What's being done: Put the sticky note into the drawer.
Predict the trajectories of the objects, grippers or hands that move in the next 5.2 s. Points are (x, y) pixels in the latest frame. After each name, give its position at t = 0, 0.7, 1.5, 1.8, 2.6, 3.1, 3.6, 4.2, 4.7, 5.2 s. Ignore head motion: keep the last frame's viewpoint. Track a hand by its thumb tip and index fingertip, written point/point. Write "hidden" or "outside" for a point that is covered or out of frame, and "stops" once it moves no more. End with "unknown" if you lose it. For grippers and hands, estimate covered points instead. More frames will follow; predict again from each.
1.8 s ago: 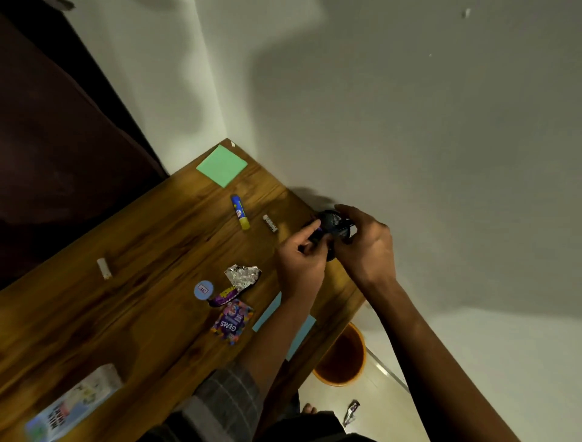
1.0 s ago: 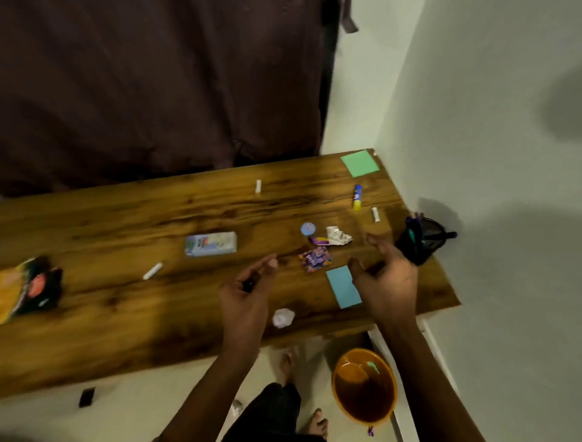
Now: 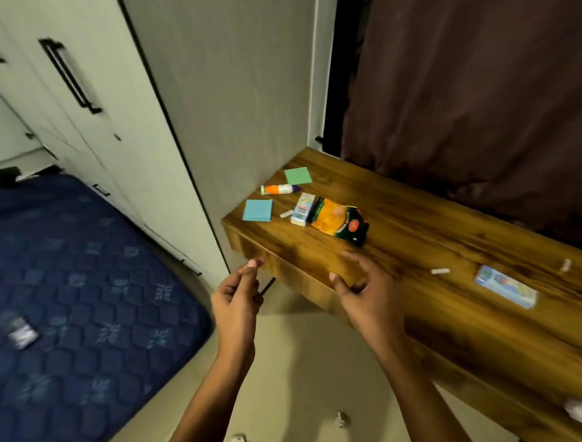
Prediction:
blue sticky note pad: (257, 211) (257, 211) (257, 211) (257, 211) (266, 214) (264, 218) (269, 208) (379, 276) (485, 378) (493, 352)
green sticky note pad: (298, 176) (298, 176) (298, 176) (298, 176) (296, 178) (296, 177) (325, 179) (451, 294) outside outside
left hand: (249, 265)/(263, 260) (238, 235)/(248, 235) (278, 185)/(266, 189) (277, 194)/(254, 194) (275, 222)/(247, 207) (267, 213)/(248, 205) (267, 202)/(266, 191) (379, 271)/(377, 254) (498, 379)/(491, 364) (511, 355)/(498, 334)
right hand: (330, 275)/(341, 252) (294, 218)/(304, 201) (312, 176)/(320, 168) (306, 169)/(315, 166) (285, 182)/(309, 178) (293, 176)/(308, 177) (323, 177)/(337, 170) (451, 292)/(480, 294) outside outside

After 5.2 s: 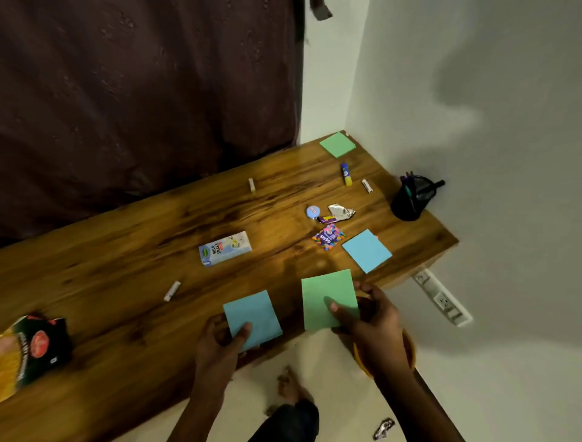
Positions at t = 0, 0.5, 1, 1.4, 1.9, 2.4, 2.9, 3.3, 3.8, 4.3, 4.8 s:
blue sticky note pad: (253, 320) (238, 318) (233, 324) (234, 319) (229, 318) stops
green sticky note pad: (329, 300) (284, 293) (272, 295) (270, 297) (265, 290) stops
green sticky note pad: (337, 144) (337, 144) (337, 144) (337, 144) (337, 144) (337, 144) (337, 144) (334, 143) (331, 151) (322, 159) (296, 252)
left hand: (251, 327)/(236, 314) (234, 317)/(215, 312) (220, 330)/(208, 326) (223, 317)/(209, 312) (259, 275)/(253, 272) (345, 222)/(341, 220) (349, 148)/(345, 151) (329, 148)/(321, 148) (312, 169)/(306, 163) (314, 205)/(316, 199) (292, 258)/(283, 257)
right hand: (333, 309)/(349, 289) (297, 293)/(294, 273) (279, 303)/(275, 277) (279, 298)/(274, 277) (326, 254)/(326, 243) (378, 222)/(381, 218) (354, 141)/(357, 136) (342, 140)/(348, 136) (329, 155)/(347, 140) (331, 148)/(332, 151) (313, 247)/(310, 231)

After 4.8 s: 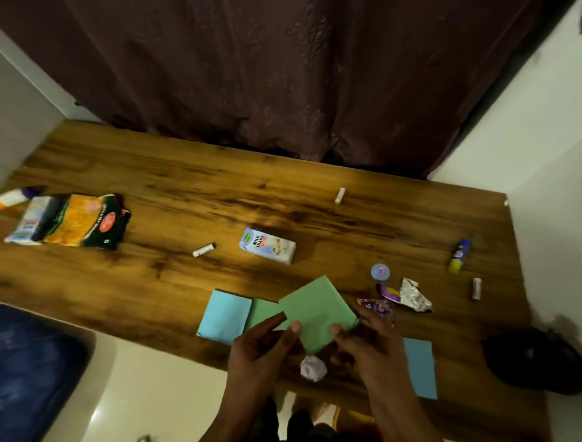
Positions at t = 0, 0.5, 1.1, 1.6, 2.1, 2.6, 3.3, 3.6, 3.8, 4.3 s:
green sticky note pad: (317, 314) (271, 339) (272, 326) (272, 319) stops
blue sticky note pad: (419, 367) (419, 367) (419, 367) (401, 357) (402, 360) (381, 345) (225, 324) (226, 318) stops
left hand: (297, 329)/(293, 315) (249, 340)/(246, 320) (256, 316)/(249, 310) (255, 327)/(248, 320) (269, 341)/(261, 333) (260, 363)/(262, 358) (192, 332)/(187, 323) (192, 324)/(191, 314) (193, 325)/(193, 315) (191, 320)/(191, 314)
right hand: (333, 331)/(346, 308) (287, 361)/(289, 349) (288, 344)/(286, 339) (385, 351)/(417, 350) (383, 372)/(436, 362) (401, 338)/(405, 339) (242, 322)/(245, 322) (239, 313)/(242, 313) (240, 316)/(245, 314) (237, 337)/(246, 323)

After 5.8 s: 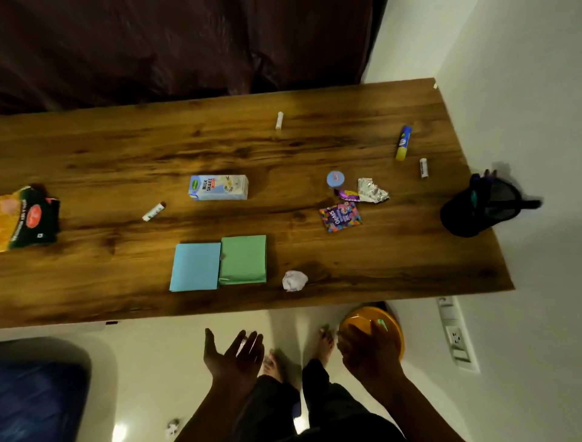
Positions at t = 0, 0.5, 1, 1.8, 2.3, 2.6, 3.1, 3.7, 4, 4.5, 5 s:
blue sticky note pad: (195, 266) (195, 266) (195, 266) (195, 266) (195, 266) (195, 266) (195, 266) (204, 273) (202, 309) (285, 364) (337, 363)
wooden drawer: hidden (327, 307) (323, 310) (325, 352) (331, 370) stops
left hand: (214, 326)/(250, 332) (207, 306)/(244, 300) (202, 306)/(238, 299) (202, 371)/(229, 347) (205, 402)/(236, 387) (230, 427)/outside (176, 346)/(181, 357) (202, 305)/(200, 250) (203, 348)/(195, 282) (299, 396)/(277, 313) (333, 388)/(329, 322)
right hand: (366, 314)/(342, 329) (387, 296)/(353, 295) (390, 298)/(350, 292) (384, 356)/(361, 360) (383, 391)/(364, 392) (369, 430)/outside (290, 382)/(300, 386) (209, 304)/(211, 288) (222, 311)/(226, 301) (308, 362)/(311, 350) (347, 363)/(355, 352)

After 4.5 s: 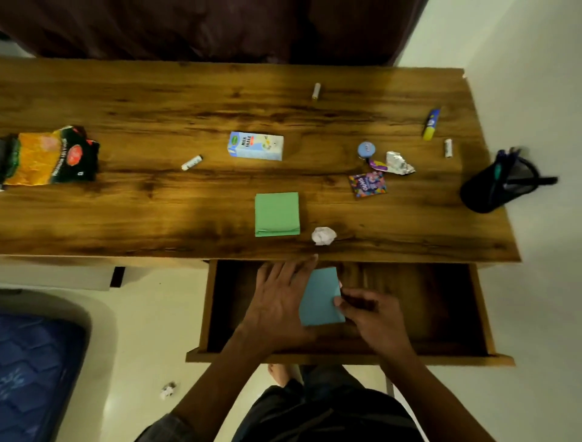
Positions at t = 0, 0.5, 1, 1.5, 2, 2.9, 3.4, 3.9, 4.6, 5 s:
green sticky note pad: (277, 214) (277, 214) (277, 214) (277, 214) (277, 214) (277, 214) (277, 214) (276, 206) (274, 276) (350, 308)
blue sticky note pad: (320, 296) (357, 311) (350, 311) (347, 316) (345, 316) (329, 316) stops
pink lidded box: (286, 310) (286, 310) (286, 310) (286, 310) (286, 310) (249, 307) (237, 317) stops
left hand: (331, 324)/(312, 256) (349, 336)/(349, 278) (329, 324)/(337, 294) (323, 313)/(328, 301) (325, 322)/(331, 294) (256, 318)/(249, 302) (257, 274)/(249, 264) (266, 206)/(245, 201) (251, 274)/(246, 265) (327, 305)/(325, 296)
right hand: (335, 302)/(338, 292) (364, 315)/(370, 308) (355, 315)/(360, 313) (353, 317)/(360, 316) (348, 317)/(358, 317) (266, 318)/(259, 311) (287, 278)/(286, 282) (278, 219)/(285, 214) (297, 277)/(301, 260) (373, 305)/(376, 299)

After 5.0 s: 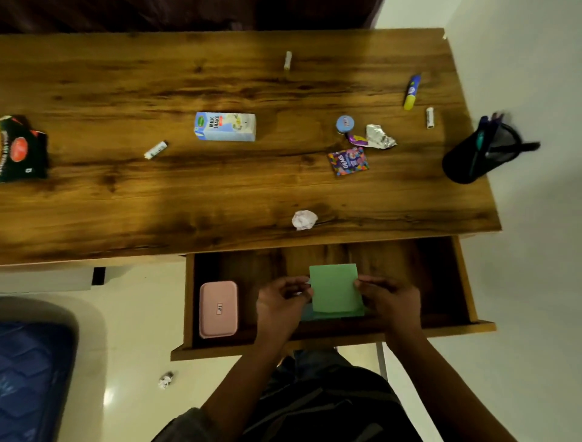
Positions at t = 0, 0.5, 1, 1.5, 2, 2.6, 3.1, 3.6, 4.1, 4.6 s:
green sticky note pad: (336, 290) (360, 293) (355, 296) (345, 296) (341, 295) hidden hidden hidden hidden hidden
blue sticky note pad: (307, 314) (307, 314) (322, 289) (307, 298) (306, 296) (303, 281) (303, 281) hidden hidden hidden
left hand: (311, 291)/(309, 281) (349, 298)/(340, 283) (340, 290)/(333, 282) (305, 302)/(287, 280) (298, 292)/(289, 277) (89, 326)/(89, 311) outside outside outside outside
right hand: (358, 286)/(361, 280) (381, 287)/(381, 281) (380, 291)/(382, 282) (364, 289)/(367, 279) (332, 296)/(338, 279) (155, 335)/(154, 312) outside outside outside outside

